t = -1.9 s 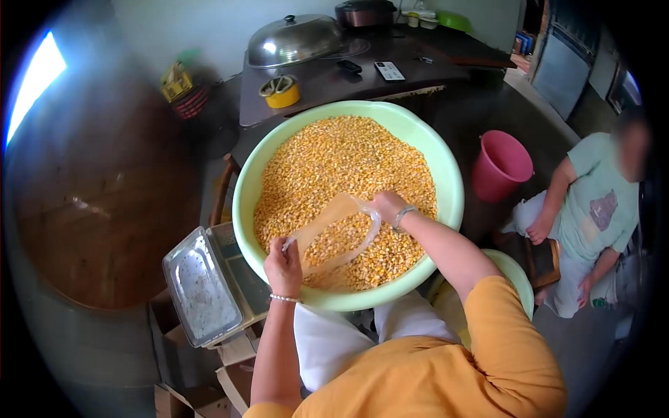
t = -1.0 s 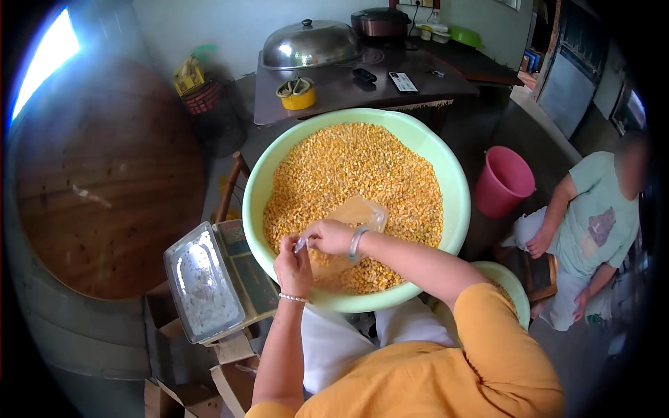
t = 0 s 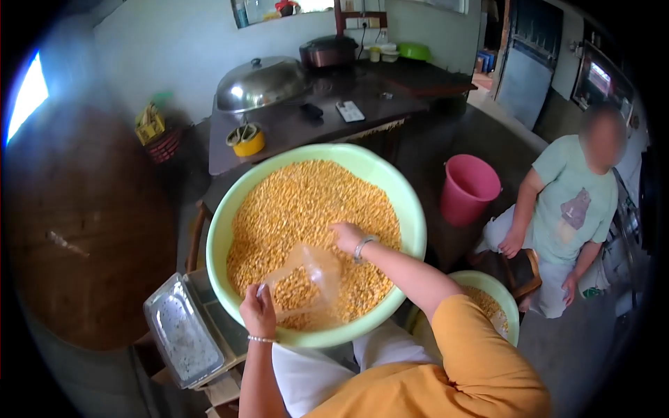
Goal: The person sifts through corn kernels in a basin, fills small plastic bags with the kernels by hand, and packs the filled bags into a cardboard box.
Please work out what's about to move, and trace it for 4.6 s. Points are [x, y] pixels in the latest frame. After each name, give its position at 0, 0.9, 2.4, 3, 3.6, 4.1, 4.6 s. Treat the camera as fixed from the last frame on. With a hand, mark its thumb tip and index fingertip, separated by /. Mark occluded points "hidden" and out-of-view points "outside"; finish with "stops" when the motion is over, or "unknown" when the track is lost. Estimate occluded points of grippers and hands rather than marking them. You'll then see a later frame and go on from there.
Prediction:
right hand: [337, 235]/[330, 229] [332, 223]/[335, 235] [341, 221]/[334, 220] [332, 255]/[339, 253] [320, 226]/[323, 237] [268, 282]/[267, 284] [343, 285]/[343, 283]

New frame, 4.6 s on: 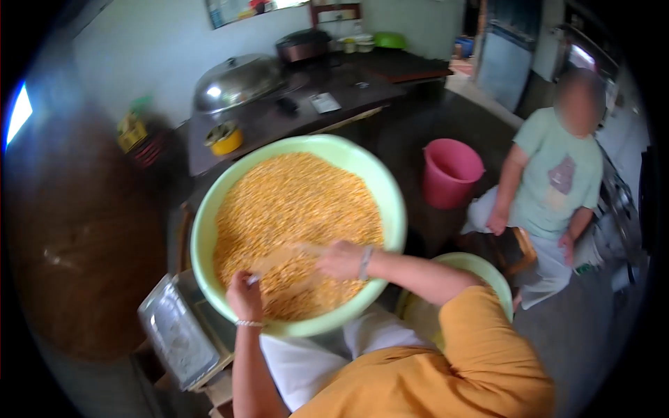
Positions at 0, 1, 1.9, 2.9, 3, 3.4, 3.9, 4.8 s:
clear plastic bag of corn kernels: [293, 276] [291, 275] [288, 269] [281, 286] [280, 285] [284, 274] [292, 263] [288, 263]
right hand: [325, 272]/[326, 271] [321, 280]/[321, 273] [318, 250]/[325, 251] [265, 270]/[273, 271] [268, 263]/[273, 264] [312, 267]/[317, 270] [322, 222]/[322, 219] [312, 215]/[318, 224]

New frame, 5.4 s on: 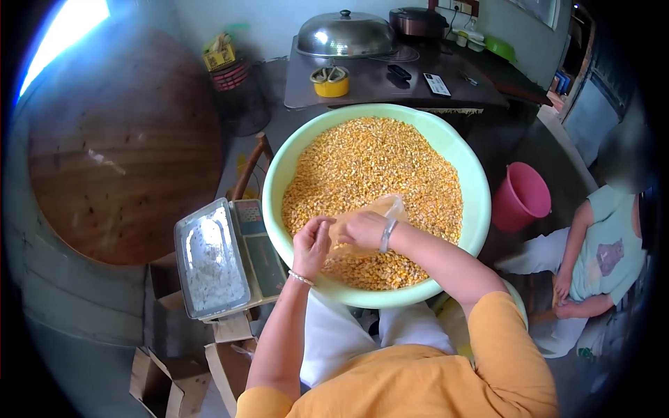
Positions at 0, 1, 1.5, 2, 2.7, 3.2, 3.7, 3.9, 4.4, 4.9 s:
clear plastic bag of corn kernels: [361, 225] [362, 227] [355, 249] [350, 262] [352, 256] [380, 256] [370, 252] [368, 248] [365, 253] [363, 255]
left hand: [327, 223]/[333, 222] [326, 217]/[322, 218] [318, 226]/[317, 226] [320, 257]/[318, 255] [350, 263]/[337, 244] [343, 249]/[342, 261] [326, 234]/[327, 243] stops
right hand: [342, 239]/[350, 238] [394, 197]/[394, 203] [397, 216]/[396, 217] [402, 270]/[391, 273] [400, 257]/[385, 232] [419, 206]/[417, 200] [400, 225]/[406, 226] [399, 215]/[403, 221] [362, 207]/[366, 220] [361, 233]/[355, 233]

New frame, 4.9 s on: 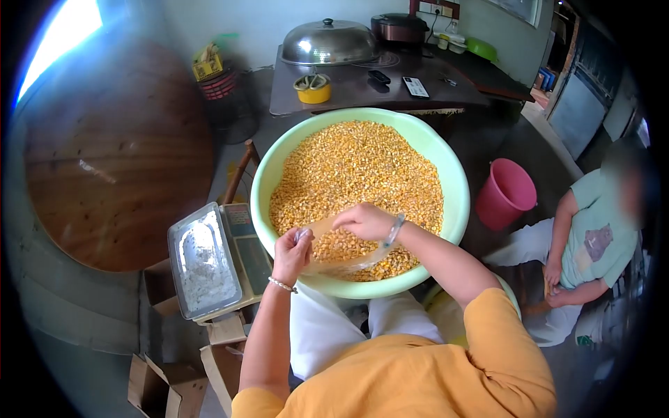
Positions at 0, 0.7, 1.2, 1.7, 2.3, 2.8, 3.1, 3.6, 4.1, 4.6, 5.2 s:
clear plastic bag of corn kernels: [345, 247] [345, 241] [347, 239] [347, 237] [339, 233] [349, 236] [353, 239] [348, 234] [330, 206] [228, 215] [187, 254]
left hand: [310, 230]/[312, 239] [318, 236]/[309, 235] [311, 229]/[307, 228] [322, 229]/[313, 223] [294, 223]/[297, 220] [331, 223]/[329, 219] [372, 230]/[370, 210] [343, 220]/[344, 223] [317, 178]/[317, 173] [195, 179]/[196, 179] [161, 228]/[163, 230]
right hand: [342, 226]/[336, 227] [372, 222]/[376, 226] [383, 203]/[377, 204] [379, 211]/[374, 203] [378, 202]/[376, 208] [372, 208]/[375, 215] [363, 226]/[360, 221] [380, 201]/[369, 189] [388, 191]/[377, 194] [377, 200]/[370, 203] [373, 207]/[367, 210]

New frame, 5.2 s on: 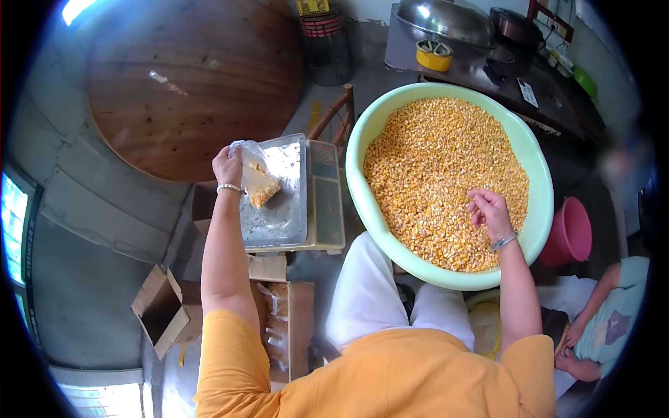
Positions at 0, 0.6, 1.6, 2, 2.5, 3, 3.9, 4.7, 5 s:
left hand: [238, 145]/[238, 147] [245, 192]/[236, 184] [429, 208]/[415, 199] [434, 191]/[422, 201] [436, 187]/[434, 192] [245, 168]/[252, 164] [424, 204]/[424, 197] [448, 229]/[445, 219] [442, 225]/[440, 217]
right hand: [477, 195]/[469, 197] [475, 199]/[468, 200] [460, 223]/[457, 222] [463, 220]/[459, 223] [461, 217]/[458, 216] [466, 208]/[464, 206] [463, 217]/[461, 221] [461, 226]/[461, 229] [461, 223]/[459, 223]

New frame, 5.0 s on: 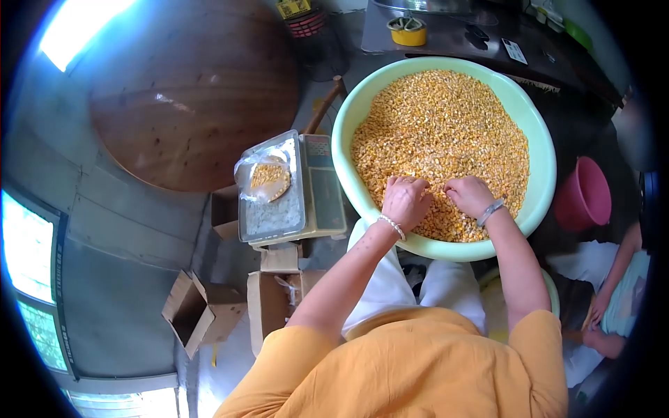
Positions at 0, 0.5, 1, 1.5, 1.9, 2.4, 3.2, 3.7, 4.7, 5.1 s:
clear plastic bag of corn kernels: [266, 178] [266, 178] [265, 179] [269, 180] [261, 174] [258, 158] [376, 157] [418, 193] [422, 190] [440, 202]
left hand: [427, 196]/[424, 188] [277, 215]/[276, 197] [248, 187]/[249, 183] [250, 168]/[249, 166] [237, 149]/[237, 145] [228, 118]/[227, 113] [375, 101]/[395, 89] [432, 169]/[443, 162] [440, 154]/[441, 116] [436, 198]/[439, 178]
right hand: [450, 191]/[450, 192] [452, 184]/[449, 185] [450, 186]/[448, 186] [452, 184]/[448, 183] [450, 188]/[450, 189] [455, 186]/[455, 188] [469, 152]/[486, 111] [434, 194]/[424, 179] [430, 154]/[428, 178] [440, 161]/[436, 179]

